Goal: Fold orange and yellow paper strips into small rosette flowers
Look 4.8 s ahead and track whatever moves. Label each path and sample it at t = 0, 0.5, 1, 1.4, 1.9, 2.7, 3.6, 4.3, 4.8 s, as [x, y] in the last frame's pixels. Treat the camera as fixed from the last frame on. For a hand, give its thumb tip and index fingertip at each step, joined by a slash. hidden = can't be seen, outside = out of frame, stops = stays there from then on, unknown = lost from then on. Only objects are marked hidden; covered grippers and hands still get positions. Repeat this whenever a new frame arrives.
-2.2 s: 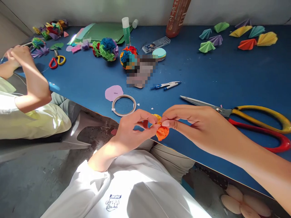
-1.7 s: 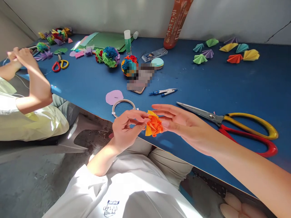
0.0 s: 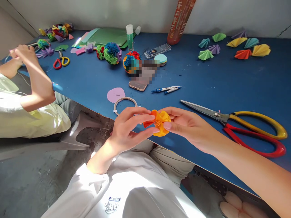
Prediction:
orange and yellow paper flower: [158, 123] [157, 125] [158, 123] [156, 122] [156, 122] [160, 129] stops
left hand: [156, 127]/[154, 119] [154, 124]/[153, 122] [154, 126]/[151, 122] [156, 123]/[153, 121] [156, 119]/[155, 121] [161, 127]/[163, 128] [160, 125]/[164, 127] [161, 125]/[164, 128] [160, 126]/[163, 125]
right hand: [161, 124]/[154, 120] [158, 124]/[149, 119] [159, 122]/[150, 117] [158, 119]/[152, 115] [158, 121]/[158, 108] [169, 124]/[165, 127] [166, 126]/[165, 130] [167, 124]/[166, 129] [167, 122]/[167, 129]

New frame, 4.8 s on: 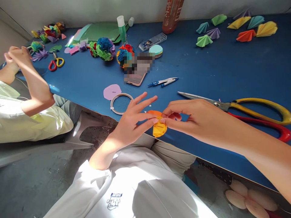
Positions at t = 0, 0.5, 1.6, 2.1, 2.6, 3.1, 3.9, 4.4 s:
left hand: [156, 119]/[160, 119] [154, 117]/[159, 120] [153, 122]/[158, 123] [152, 117]/[154, 124] [157, 124]/[155, 127] [156, 123]/[157, 126] [154, 120]/[154, 126] [159, 128]/[158, 130]
right hand: [162, 115]/[164, 123] [160, 116]/[161, 123] [160, 125]/[160, 126] [158, 121]/[156, 123] [163, 120]/[164, 125] [161, 120]/[164, 126] [163, 121]/[163, 125] [162, 123]/[168, 126]

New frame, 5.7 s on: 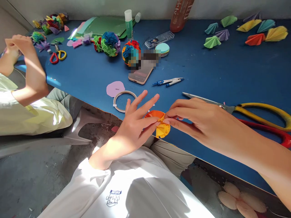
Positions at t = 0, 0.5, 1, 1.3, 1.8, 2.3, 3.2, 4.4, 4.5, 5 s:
orange and yellow paper flower: [160, 124] [158, 117] [157, 113] [158, 112] [162, 118] [163, 121] [161, 122] [160, 123] [160, 124] [157, 130]
left hand: [156, 122]/[159, 123] [155, 117]/[155, 117] [155, 112]/[150, 115] [152, 113]/[156, 110] [157, 117]/[165, 104] [162, 119]/[172, 106] [156, 118]/[157, 98] [158, 123]/[161, 117] [159, 122]/[161, 117] [158, 126]/[158, 121]
right hand: [168, 118]/[164, 122] [169, 116]/[166, 117] [165, 116]/[161, 119] [165, 116]/[162, 118] [169, 114]/[165, 117] [168, 114]/[169, 120] [167, 115]/[163, 115] [167, 120]/[167, 121] [167, 121]/[166, 121] [165, 122]/[162, 129]

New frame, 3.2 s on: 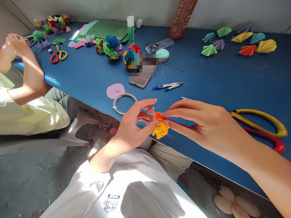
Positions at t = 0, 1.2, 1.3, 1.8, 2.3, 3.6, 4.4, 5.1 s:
orange and yellow paper flower: [160, 126] [160, 127] [159, 127] [157, 133] [158, 130] [158, 130] [160, 132] [161, 125]
left hand: [155, 122]/[157, 102] [157, 126]/[161, 121] [159, 126]/[161, 121] [158, 130]/[158, 125] [158, 123]/[158, 119] [159, 125]/[153, 123] [164, 132]/[155, 127] [160, 123]/[141, 120]
right hand: [166, 119]/[163, 118] [166, 123]/[166, 124] [167, 125]/[165, 125] [164, 126]/[161, 132] [167, 121]/[160, 122] [167, 124]/[163, 126] [166, 127]/[160, 130] [167, 124]/[162, 123]

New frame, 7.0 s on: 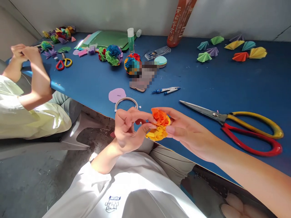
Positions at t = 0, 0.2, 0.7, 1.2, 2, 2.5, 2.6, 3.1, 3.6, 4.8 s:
orange and yellow paper flower: [159, 125] [159, 124] [162, 122] [161, 119] [160, 125] [160, 126] [161, 126] [163, 115] [157, 113] [159, 127]
left hand: [154, 121]/[134, 127] [154, 120]/[135, 127] [152, 128]/[149, 123] [162, 133]/[156, 122] [154, 127]/[158, 122] [156, 128]/[158, 123] [157, 130]/[158, 124] [150, 121]/[149, 111] [156, 122]/[151, 106] [155, 129]/[155, 124]
right hand: [163, 125]/[148, 113] [161, 125]/[148, 114] [168, 123]/[153, 112] [165, 122]/[155, 108] [162, 126]/[153, 113] [161, 125]/[150, 112] [161, 125]/[151, 113] [165, 117]/[162, 108] [160, 119]/[160, 103] [164, 129]/[158, 119]

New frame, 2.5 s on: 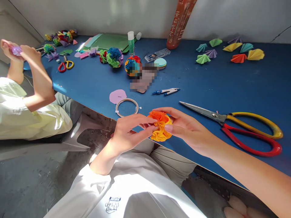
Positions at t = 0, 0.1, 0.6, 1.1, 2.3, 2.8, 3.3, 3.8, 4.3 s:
orange and yellow paper flower: [161, 126] [161, 126] [163, 116] [157, 114] [159, 128] [163, 131] [162, 123] [164, 127] [159, 120]
left hand: [156, 129]/[158, 123] [157, 130]/[158, 124] [150, 121]/[149, 112] [156, 122]/[152, 107] [155, 129]/[155, 124] [158, 134]/[160, 130] [159, 125]/[160, 123] [159, 124]/[162, 123] [154, 121]/[155, 118]
right hand: [161, 125]/[150, 113] [160, 125]/[151, 114] [165, 118]/[162, 109] [160, 119]/[159, 104] [164, 129]/[158, 119] [164, 125]/[160, 118] [161, 122]/[163, 120] [163, 121]/[164, 120] [162, 114]/[152, 110]

